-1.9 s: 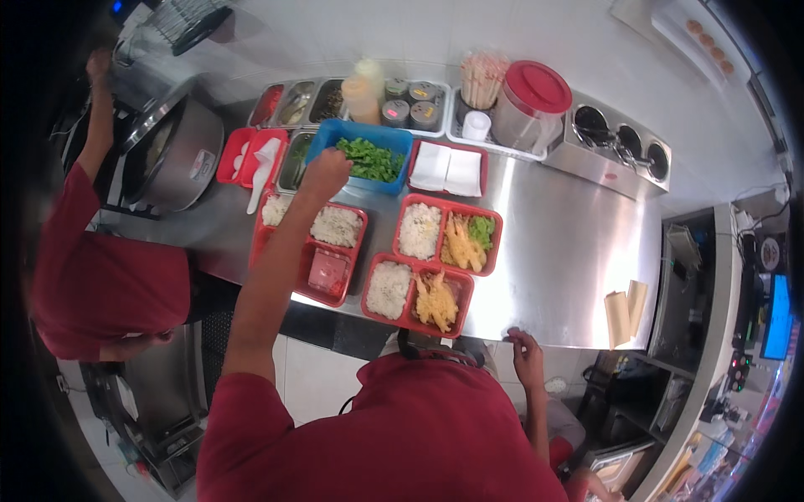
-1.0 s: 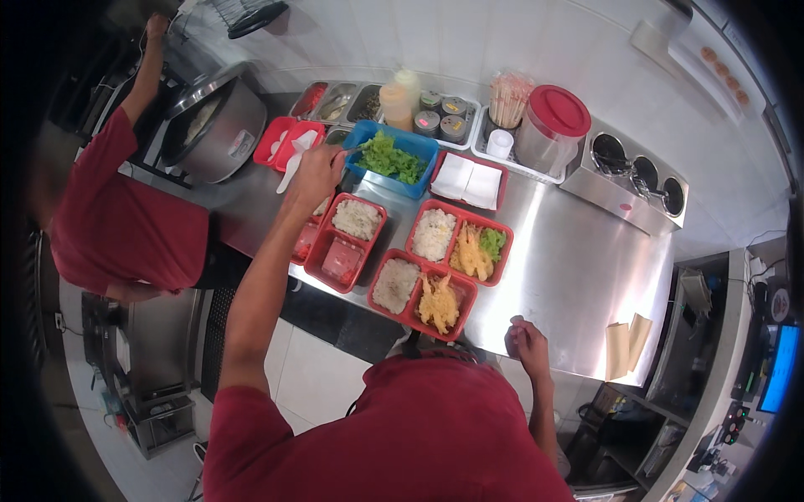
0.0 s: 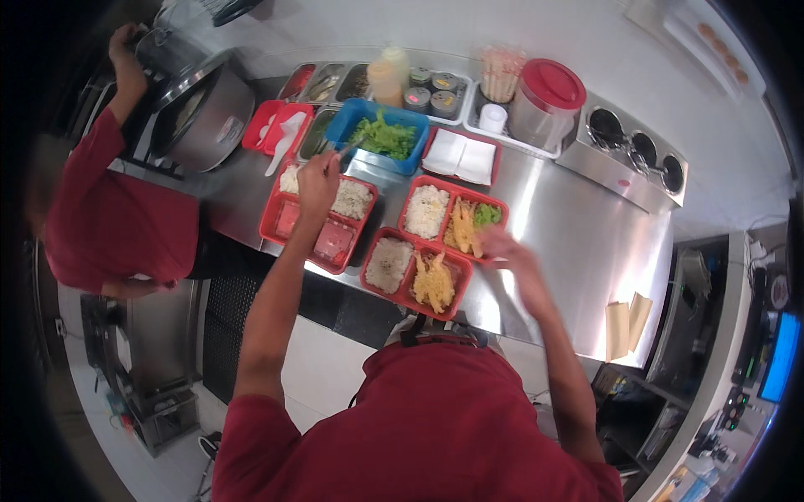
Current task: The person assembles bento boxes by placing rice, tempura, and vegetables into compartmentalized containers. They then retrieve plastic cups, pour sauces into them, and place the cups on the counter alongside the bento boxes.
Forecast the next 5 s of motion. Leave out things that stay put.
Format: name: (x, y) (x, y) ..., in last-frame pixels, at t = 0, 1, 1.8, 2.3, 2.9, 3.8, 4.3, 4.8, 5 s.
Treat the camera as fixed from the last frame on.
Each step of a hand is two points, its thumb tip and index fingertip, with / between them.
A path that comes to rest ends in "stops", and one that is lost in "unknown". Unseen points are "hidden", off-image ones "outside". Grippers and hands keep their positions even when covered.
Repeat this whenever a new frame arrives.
metal tongs: (345, 148) (341, 156) (439, 261) (440, 262) (440, 265) hidden hidden (420, 215) (376, 135)
bunch of green lettuce: (381, 134) (407, 131) (453, 272) (452, 271) (452, 270) (451, 269) (451, 271) (459, 272) (459, 272)
left hand: (335, 156)/(334, 152) (294, 189)/(292, 168) (418, 268)/(440, 259) (420, 270)/(440, 259) (417, 273)/(432, 261) (405, 268)/(422, 253) (411, 272)/(427, 255) (399, 225)/(410, 211) (353, 148)/(351, 142)
right hand: (504, 258)/(489, 245) (564, 303)/(556, 295) (542, 321)/(535, 314) (540, 320)/(534, 313) (471, 286)/(474, 271) (458, 294)/(456, 284) (479, 295)/(477, 283) (467, 294)/(473, 285) (463, 284)/(469, 285)

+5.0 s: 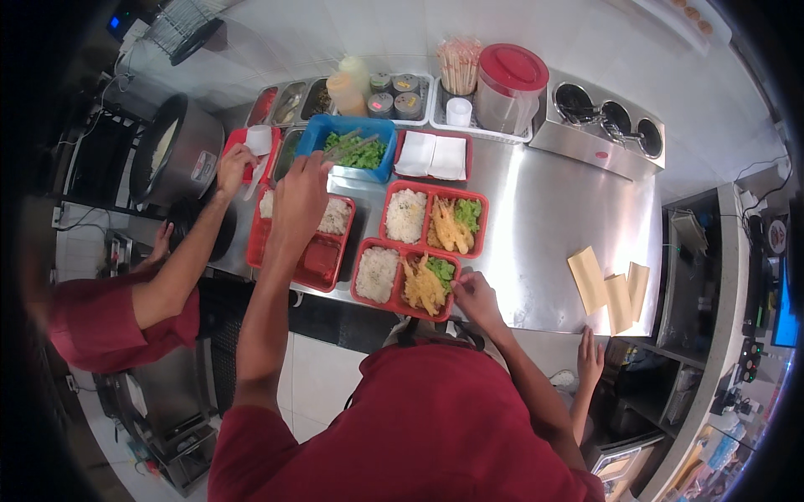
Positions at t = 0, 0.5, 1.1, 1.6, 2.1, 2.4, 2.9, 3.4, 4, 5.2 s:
orange sauce squeeze bottle: (347, 94) (347, 94) (346, 94) (333, 100) (407, 195) (411, 194) (419, 189) (408, 182) (396, 226) (384, 255)
left hand: (321, 166)/(319, 159) (337, 137)/(321, 124) (356, 91)/(332, 78) (349, 104)/(320, 72) (398, 213)/(424, 175) (404, 201)/(433, 178) (415, 198)/(441, 176) (406, 195)/(432, 169) (388, 250)/(406, 206) (383, 269)/(410, 241)
right hand: (454, 282)/(461, 282) (470, 278)/(470, 280) (532, 360)/(526, 353) (524, 309)/(519, 303) (524, 317)/(521, 311) (524, 329)/(520, 323) (526, 338)/(524, 329) (524, 334)/(521, 327) stops

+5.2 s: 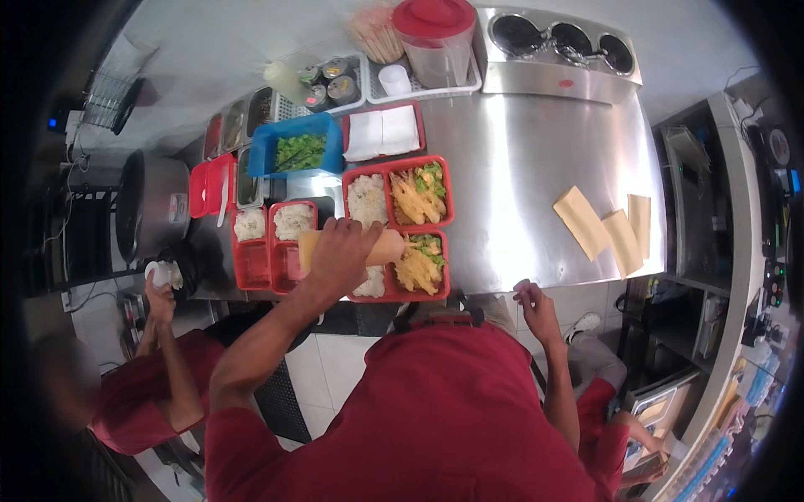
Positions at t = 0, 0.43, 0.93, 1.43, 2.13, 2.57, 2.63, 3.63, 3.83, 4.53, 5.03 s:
orange sauce squeeze bottle: (353, 248) (365, 250) (262, 150) (266, 80) (282, 100) stops
spice shaker with pink label: (317, 98) (317, 98) (317, 98) (317, 98) (317, 98) (317, 98) (329, 95) (319, 199) (384, 287) (407, 206) (422, 190)
left hand: (358, 262)/(376, 227) (376, 265)/(353, 223) (282, 144)/(237, 129) (275, 73)/(249, 71) (254, 131)/(237, 125) (323, 326)/(322, 317) (341, 334)/(338, 326) (372, 281)/(323, 268) (433, 279)/(376, 267) (434, 215)/(378, 193) (437, 208)/(401, 177)
right hand: (523, 291)/(519, 289) (506, 245)/(498, 243) (482, 207)/(471, 208) (531, 175)/(520, 175) (512, 180)/(502, 181) (364, 106)/(347, 95) (356, 99)/(338, 86) (356, 201)/(323, 156) (411, 299)/(379, 239) (504, 127)/(504, 113) (503, 130)/(502, 116)

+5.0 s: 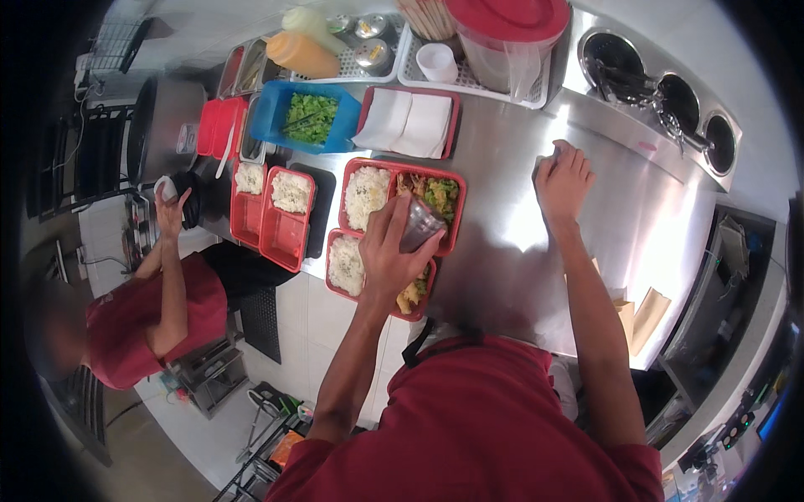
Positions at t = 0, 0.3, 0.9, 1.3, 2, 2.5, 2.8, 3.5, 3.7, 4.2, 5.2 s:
spice shaker with pink label: (418, 226) (411, 217) (404, 247) (377, 241) (386, 304) (371, 319) (365, 319) (322, 331) (256, 262) (325, 49) hidden
left hand: (437, 235)/(405, 194) (427, 226)/(397, 186) (420, 260)/(397, 217) (395, 250)/(363, 214) (412, 300)/(378, 273) (402, 311)/(365, 288) (393, 313)/(356, 293) (368, 312)/(315, 301) (324, 242)/(260, 226) (361, 55)/(353, 33) (317, 302)/(323, 275)
right hand: (552, 158)/(558, 142) (551, 161)/(557, 145) (551, 160)/(557, 145) (552, 157)/(558, 142) (552, 154)/(558, 140) (555, 151)/(561, 137) (554, 154)/(560, 139) (552, 155)/(559, 139) (517, 156)/(517, 132) (459, 98)/(463, 72) (476, 284)/(474, 265)

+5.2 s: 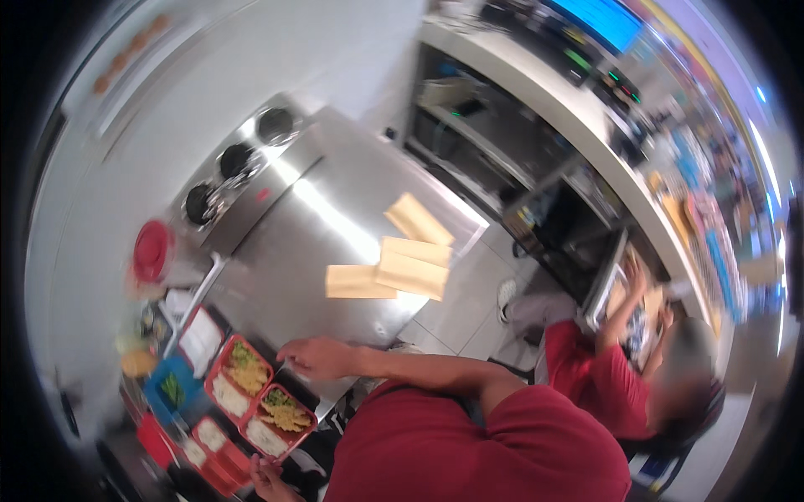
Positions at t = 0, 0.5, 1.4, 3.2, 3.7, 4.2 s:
left hand: (258, 465)/(253, 452) (335, 440)/(329, 419) (549, 465)/(556, 450) (640, 346)/(647, 341) stops
right hand: (296, 366)/(284, 360) (483, 384)/(480, 377) (573, 479)/(573, 474) unknown

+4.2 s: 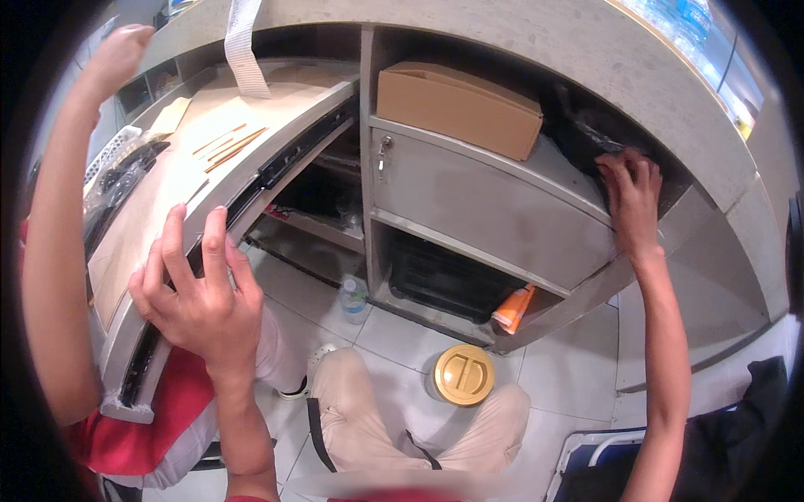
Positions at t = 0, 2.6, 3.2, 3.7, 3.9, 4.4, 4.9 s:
gray cabinet door with lock: (487, 211) (487, 211) (487, 211) (487, 211) (487, 211) (493, 207) (480, 243)
left hand: (215, 247)/(216, 213) (341, 226)/(342, 220) (454, 132)/(459, 99) (448, 135)/(454, 87) (403, 161)/(385, 138) (391, 153)/(381, 157) (357, 250)/(352, 249)

